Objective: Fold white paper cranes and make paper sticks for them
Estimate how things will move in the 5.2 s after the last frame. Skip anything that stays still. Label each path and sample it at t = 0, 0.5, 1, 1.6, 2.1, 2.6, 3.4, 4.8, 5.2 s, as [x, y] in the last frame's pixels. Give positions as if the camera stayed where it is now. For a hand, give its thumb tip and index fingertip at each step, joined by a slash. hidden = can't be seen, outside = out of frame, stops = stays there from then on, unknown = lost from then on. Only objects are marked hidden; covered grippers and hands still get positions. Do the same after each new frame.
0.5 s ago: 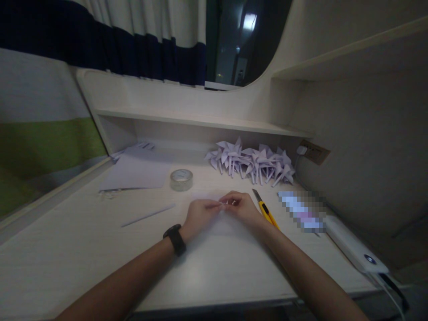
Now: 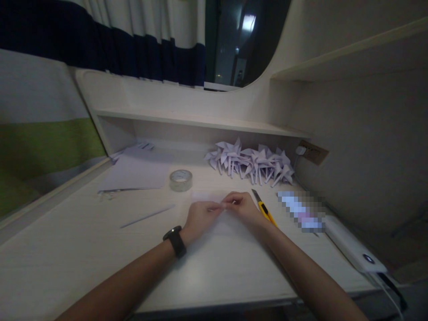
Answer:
white paper square (pinwheel): [217, 212] [217, 212] [217, 212] [214, 211] [211, 210] [209, 211] [205, 217] [204, 226] [204, 226]
left hand: [223, 208]/[224, 208] [222, 208]/[224, 211] [221, 208]/[223, 212] [214, 195]/[215, 198] [208, 201]/[209, 188] [205, 190]/[210, 188] [203, 194]/[205, 196] [199, 218]/[204, 212] [199, 218]/[205, 214]
right hand: [221, 205]/[222, 205] [222, 202]/[222, 203] [223, 200]/[223, 198] [225, 200]/[224, 202] [228, 198]/[227, 199] [227, 198]/[227, 201] [220, 203]/[219, 206] [215, 216]/[209, 217] [214, 216]/[209, 218]

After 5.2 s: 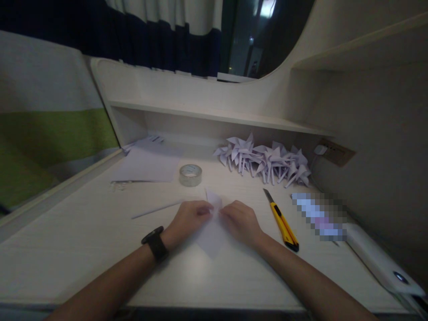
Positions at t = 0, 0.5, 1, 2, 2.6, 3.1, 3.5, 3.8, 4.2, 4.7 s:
white paper square (pinwheel): [213, 224] [213, 223] [213, 224] [211, 224] [210, 230] [209, 230] [210, 230] [211, 231] [210, 233] [210, 236]
left hand: [208, 215]/[214, 211] [208, 214]/[214, 210] [208, 215]/[215, 211] [207, 213]/[213, 212] [204, 214]/[208, 212] [204, 216]/[207, 216] [205, 216]/[208, 219] [204, 214]/[209, 215] [207, 214]/[208, 214] [205, 216]/[209, 219]
right hand: [224, 215]/[218, 216] [224, 217]/[219, 217] [224, 218]/[220, 219] [223, 215]/[221, 218] [222, 215]/[221, 218] [224, 218]/[221, 221] [226, 221]/[222, 223] [227, 216]/[224, 221] [226, 216]/[224, 221] [226, 222]/[224, 224]

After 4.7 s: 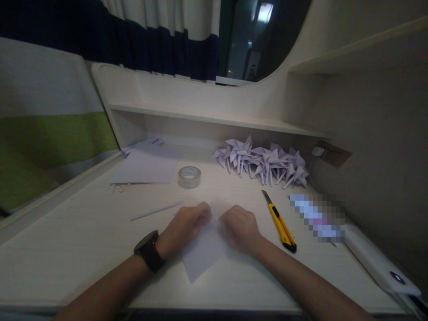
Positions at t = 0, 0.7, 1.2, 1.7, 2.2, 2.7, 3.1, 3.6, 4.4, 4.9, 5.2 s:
white paper square (pinwheel): [209, 237] [209, 238] [210, 238] [211, 234] [210, 233] [209, 229] [210, 225] [211, 218] stops
left hand: [203, 218]/[207, 221] [205, 219]/[209, 221] [211, 217]/[208, 214] [215, 211]/[212, 221] [212, 215]/[207, 223] [210, 217]/[210, 223] [212, 224]/[220, 228] [213, 221]/[215, 227] [215, 222]/[217, 228] [216, 226]/[219, 231] [218, 226]/[219, 232]
right hand: [224, 224]/[222, 226] [227, 222]/[224, 226] [227, 219]/[224, 222] [228, 215]/[224, 218] [224, 219]/[219, 219] [221, 222]/[217, 215] [223, 234]/[211, 218] [224, 231]/[214, 219] [226, 229]/[218, 223] [224, 226]/[218, 221] [221, 227]/[218, 222]

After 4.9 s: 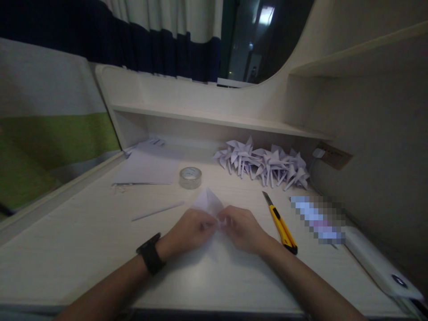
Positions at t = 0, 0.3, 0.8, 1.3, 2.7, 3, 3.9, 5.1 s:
white paper square (pinwheel): [212, 222] [212, 222] [211, 222] [209, 222] [216, 213] [217, 212] [217, 211] [218, 208]
left hand: [217, 227]/[220, 232] [219, 227]/[220, 233] [216, 223]/[219, 231] [202, 198]/[202, 194] [214, 204]/[213, 190] [217, 207]/[216, 193] [220, 209]/[218, 196] [218, 213]/[216, 198]
right hand: [225, 227]/[219, 222] [221, 228]/[219, 223] [221, 227]/[218, 221] [223, 226]/[221, 222] [225, 217]/[221, 214] [224, 219]/[220, 215] [223, 218]/[222, 208] [221, 218]/[222, 209]

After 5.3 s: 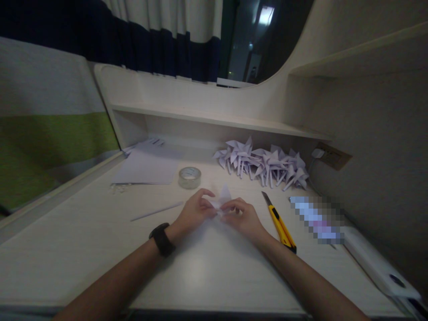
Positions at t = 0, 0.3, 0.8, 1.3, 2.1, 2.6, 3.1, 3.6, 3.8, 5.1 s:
white paper square (pinwheel): [217, 208] [216, 209] [217, 211] [218, 209] [218, 208] [218, 198] [214, 200] [219, 199] [219, 199] [219, 204]
left hand: [217, 212]/[214, 198] [218, 214]/[215, 200] [218, 215]/[214, 202] [221, 215]/[217, 203] [220, 213]/[217, 202] [202, 189]/[196, 186] [201, 190]/[199, 187] [211, 197]/[214, 195] [213, 197]/[216, 198] [212, 195]/[209, 195]
right hand: [221, 218]/[221, 210] [220, 219]/[221, 212] [220, 219]/[221, 212] [222, 216]/[226, 212] [222, 215]/[223, 209] [231, 200]/[233, 195] [231, 201]/[232, 198] [229, 203]/[231, 198] [226, 206]/[229, 199] [229, 212]/[228, 214]

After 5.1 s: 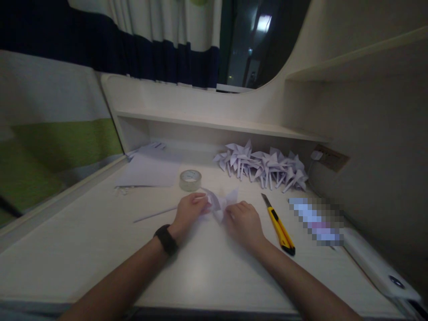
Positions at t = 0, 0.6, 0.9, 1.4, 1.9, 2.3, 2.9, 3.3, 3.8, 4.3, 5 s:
left hand: [211, 197]/[209, 197] [221, 197]/[221, 190] [219, 201]/[223, 200] [219, 203]/[223, 198] [218, 198]/[221, 194] [217, 199]/[222, 195] [217, 200]/[221, 197] [220, 202]/[223, 199] [218, 202]/[220, 200] [219, 201]/[216, 201] [219, 205]/[218, 200]
right hand: [228, 213]/[228, 216] [227, 214]/[225, 217] [230, 215]/[227, 215] [233, 217]/[230, 219] [230, 213]/[225, 213] [230, 212]/[226, 211] [230, 213]/[226, 215] [229, 215]/[226, 208] [226, 214]/[221, 205] [226, 213]/[223, 205] [226, 214]/[226, 206]

